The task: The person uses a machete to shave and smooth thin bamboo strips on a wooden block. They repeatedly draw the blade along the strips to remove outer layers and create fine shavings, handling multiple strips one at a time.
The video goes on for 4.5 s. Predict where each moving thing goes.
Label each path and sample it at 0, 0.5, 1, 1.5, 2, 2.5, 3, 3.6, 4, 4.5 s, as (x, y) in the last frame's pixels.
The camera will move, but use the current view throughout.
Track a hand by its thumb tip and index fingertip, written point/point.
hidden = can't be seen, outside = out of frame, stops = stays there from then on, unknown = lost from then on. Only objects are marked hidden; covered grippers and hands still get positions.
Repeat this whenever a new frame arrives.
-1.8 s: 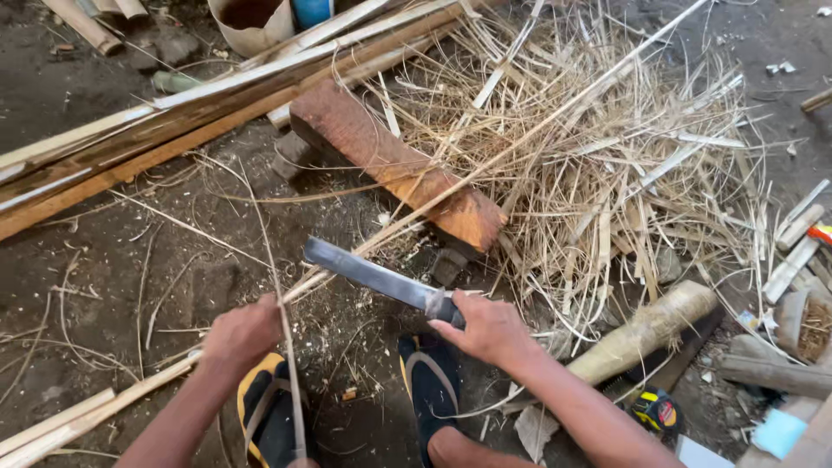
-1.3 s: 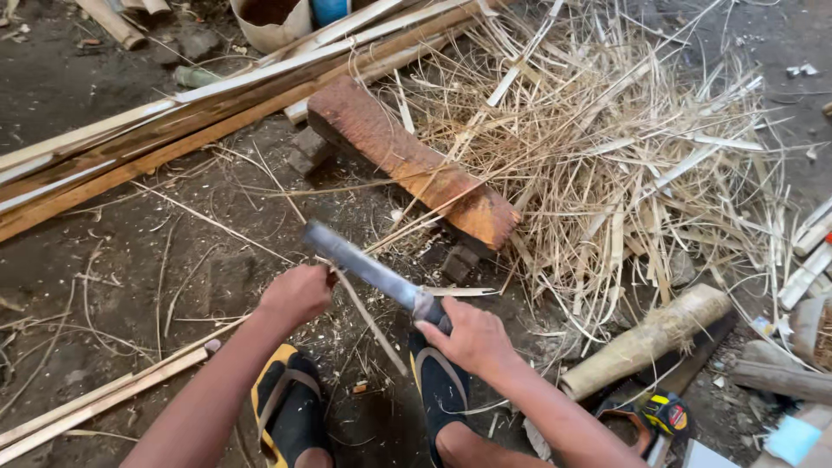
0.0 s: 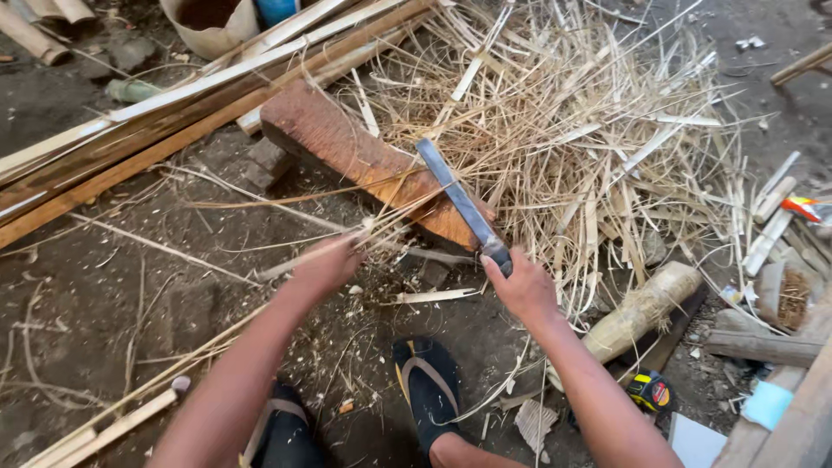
machete with blue-tipped handle: (464, 208) (439, 217) (468, 199) (373, 278) (413, 237) (465, 186) (374, 273) (446, 202) (521, 168) (446, 226)
long thin bamboo strip: (370, 231) (362, 239) (337, 253) (354, 254) (347, 248) (341, 238) (352, 248) (330, 269) (335, 270) (356, 245)
left hand: (359, 256)/(356, 249) (275, 312)/(269, 313) (208, 363)/(198, 365) (290, 299)/(289, 297) (254, 314)/(250, 323) (199, 353)/(191, 358) (293, 301)/(287, 309) (231, 360)/(224, 357) (197, 385)/(183, 383) (304, 299)/(303, 313)
right hand: (482, 261)/(507, 266) (463, 271)/(484, 284) (517, 233)/(544, 225) (418, 324)/(445, 317) (450, 290)/(477, 291) (495, 240)/(520, 249) (417, 318)/(445, 307) (471, 258)/(492, 271) (531, 214)/(552, 229) (474, 286)/(495, 280)

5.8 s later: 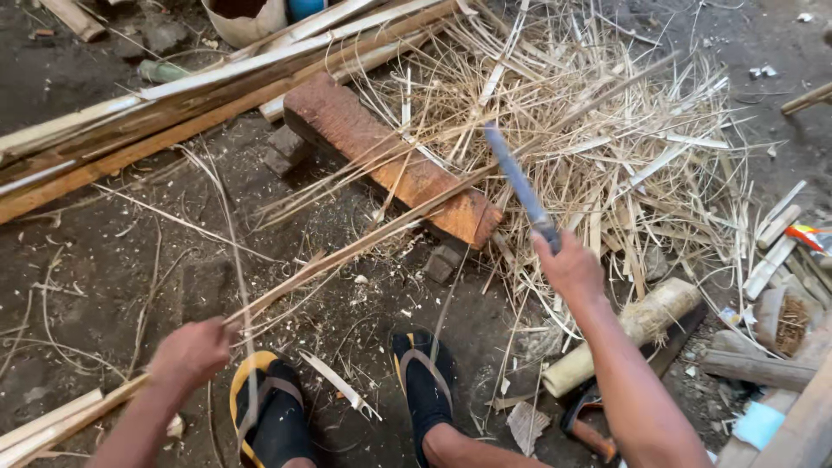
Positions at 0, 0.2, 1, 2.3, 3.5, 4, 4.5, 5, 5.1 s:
machete with blue-tipped handle: (523, 190) (390, 257) (470, 214) (493, 197) (460, 222) (391, 265) (443, 220) (432, 247) (454, 226)
long thin bamboo strip: (351, 251) (351, 252) (345, 257) (376, 233) (371, 257) (348, 241) (337, 255) (328, 257) (322, 262)
left hand: (237, 325)/(220, 348) (306, 286)/(301, 286) (297, 288)/(291, 290) (351, 242)/(352, 259) (315, 287)/(315, 302) (269, 303)/(268, 303) (232, 322)/(220, 331) (226, 322)/(213, 336) (218, 331)/(211, 335)
right hand: (529, 237)/(550, 254) (436, 308)/(461, 308) (475, 276)/(498, 283) (504, 247)/(523, 259) (474, 281)/(491, 290) (430, 327)/(456, 312) (478, 275)/(501, 281) (481, 287)/(503, 291) (495, 275)/(520, 275)

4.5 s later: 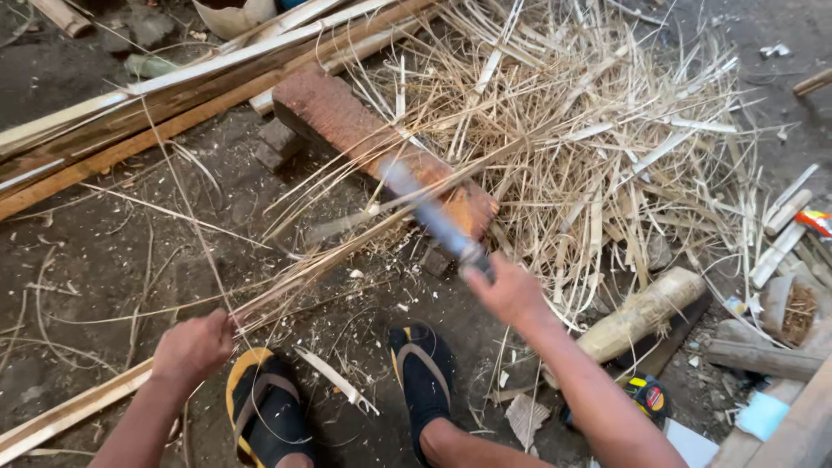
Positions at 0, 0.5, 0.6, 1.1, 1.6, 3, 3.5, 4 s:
machete with blue-tipped handle: (435, 218) (425, 245) (447, 224) (381, 286) (464, 207) (364, 284) (372, 282) (401, 254)
long thin bamboo strip: (331, 256) (324, 258) (317, 263) (332, 276) (316, 267) (355, 258) (346, 265) (322, 274)
left hand: (228, 325)/(216, 335) (222, 325)/(210, 339) (215, 334)/(208, 338) (318, 276)/(310, 279) (272, 297)/(264, 299) (330, 284)/(315, 291) (317, 292)/(308, 295) (247, 328)/(241, 331)
right hand: (471, 273)/(495, 278) (475, 284)/(498, 288) (489, 272)/(515, 271) (420, 320)/(447, 312) (470, 268)/(492, 275) (408, 331)/(436, 318) (425, 313)/(451, 310) (454, 293)/(480, 287)

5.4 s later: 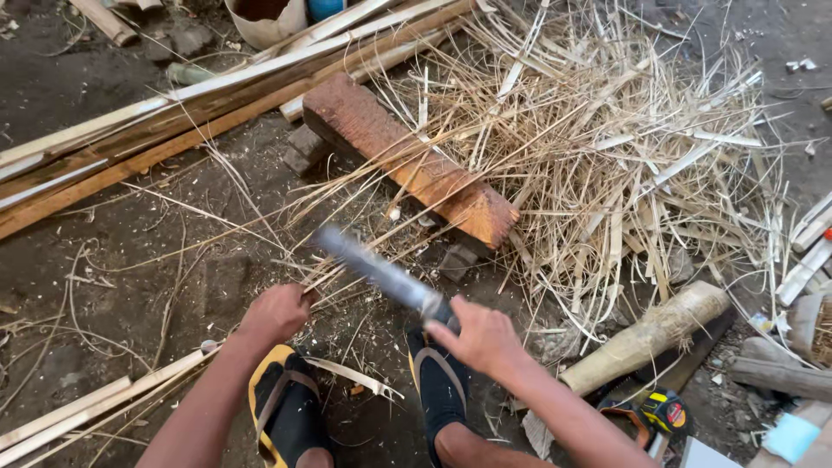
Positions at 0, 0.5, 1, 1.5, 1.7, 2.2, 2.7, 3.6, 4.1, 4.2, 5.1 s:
machete with blue-tipped handle: (387, 277) (366, 291) (382, 286) (403, 273) (557, 181) (514, 210) (517, 218) stops
long thin bamboo strip: (331, 276) (314, 276) (285, 293) (282, 295) (279, 299) (260, 329) outside outside (25, 447) stops
bunch of bamboo shavings: hidden hidden (331, 188) (331, 188) (331, 188) (331, 188) (331, 188) (331, 188) (331, 188) (331, 188) (511, 138)
left hand: (306, 296)/(296, 309) (283, 300)/(273, 311) (230, 334)/(212, 352) (209, 341)/(194, 365) (202, 354)/(191, 367) (327, 288)/(321, 283) (145, 406)/(138, 403) (97, 422)/(96, 418) (165, 220)/(125, 214) (193, 196)/(140, 192) (450, 203)/(452, 164)
right hand: (434, 320)/(463, 315) (425, 323)/(454, 319) (443, 319)/(467, 307) (461, 297)/(490, 291) (566, 220)/(584, 243) (479, 250)/(497, 220) (338, 290)/(372, 271) (89, 440)/(109, 419) (328, 272)/(355, 266) (347, 275)/(380, 274) (567, 86)/(552, 109)

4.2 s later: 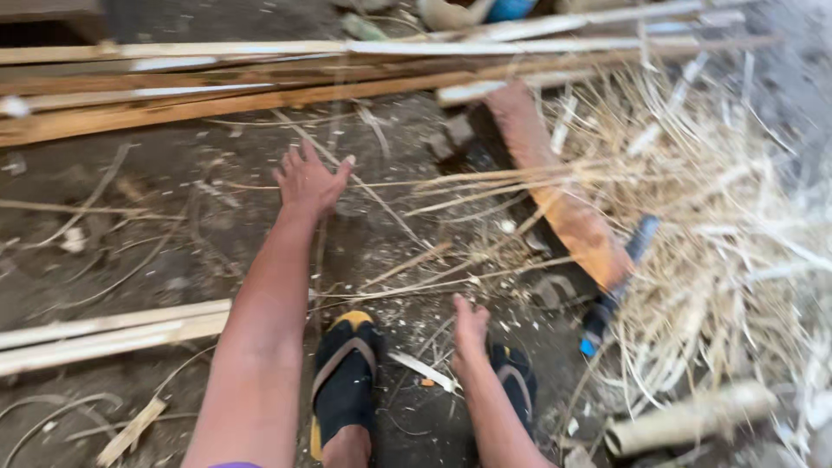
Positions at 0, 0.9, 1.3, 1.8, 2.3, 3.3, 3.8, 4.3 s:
machete with blue-tipped handle: (621, 279) (621, 279) (621, 279) (624, 307) (598, 239) (434, 140) (677, 212) (629, 262)
long thin bamboo strip: hidden hidden hidden (511, 93) (511, 93) (358, 31) (568, 156) (589, 195)
bunch of bamboo shavings: (487, 189) (703, 242) outside hidden hidden hidden hidden hidden
left hand: (350, 162)/(299, 137) (659, 297)/(680, 262) (693, 327)/(697, 291) (511, 293)/(499, 278) (405, 169)/(394, 170) (320, 50)/(324, 42) (631, 162)/(649, 103) (452, 182)/(432, 175)
right hand: (452, 292)/(475, 300) (789, 216)/(754, 228) outside (600, 348)/(611, 348) (577, 302)/(575, 303) (447, 205)/(453, 199) (646, 257)/(644, 264) (618, 307)/(620, 309)

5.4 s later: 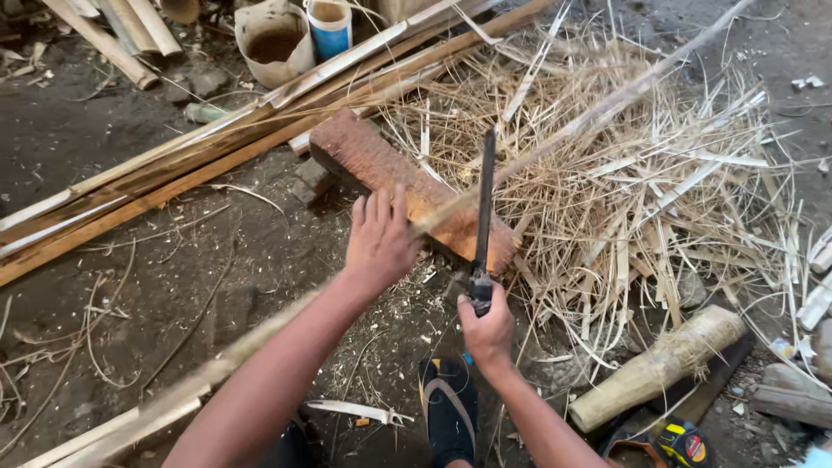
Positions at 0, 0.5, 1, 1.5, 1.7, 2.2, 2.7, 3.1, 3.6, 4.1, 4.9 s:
machete with blue-tipped handle: (485, 227) (471, 237) (447, 224) (399, 249) (377, 252) (296, 234) (347, 202) (317, 221) (248, 280) (254, 272) (335, 203)
long thin bamboo strip: (435, 217) (463, 206) (468, 175) (516, 142) (467, 131) (411, 147) (429, 156) (417, 163) (415, 163) (407, 159) (409, 153)
left hand: (424, 235)/(393, 185) (306, 334)/(296, 320) (344, 281)/(321, 241) (279, 272)/(265, 264) (229, 276)/(223, 275) (402, 192)/(399, 173) (427, 169)/(417, 165) (419, 174)/(410, 169) (417, 172)/(411, 171) (407, 166)/(408, 164) (410, 166)/(412, 157)
right hand: (461, 297)/(475, 288) (455, 297)/(464, 293) (447, 296)/(458, 277) (413, 300)/(417, 300) (405, 291)/(413, 289) (314, 288)/(320, 294) (347, 268)/(351, 275) (331, 272)/(338, 276) (277, 300)/(284, 302) (264, 314)/(270, 319) (351, 261)/(355, 264)

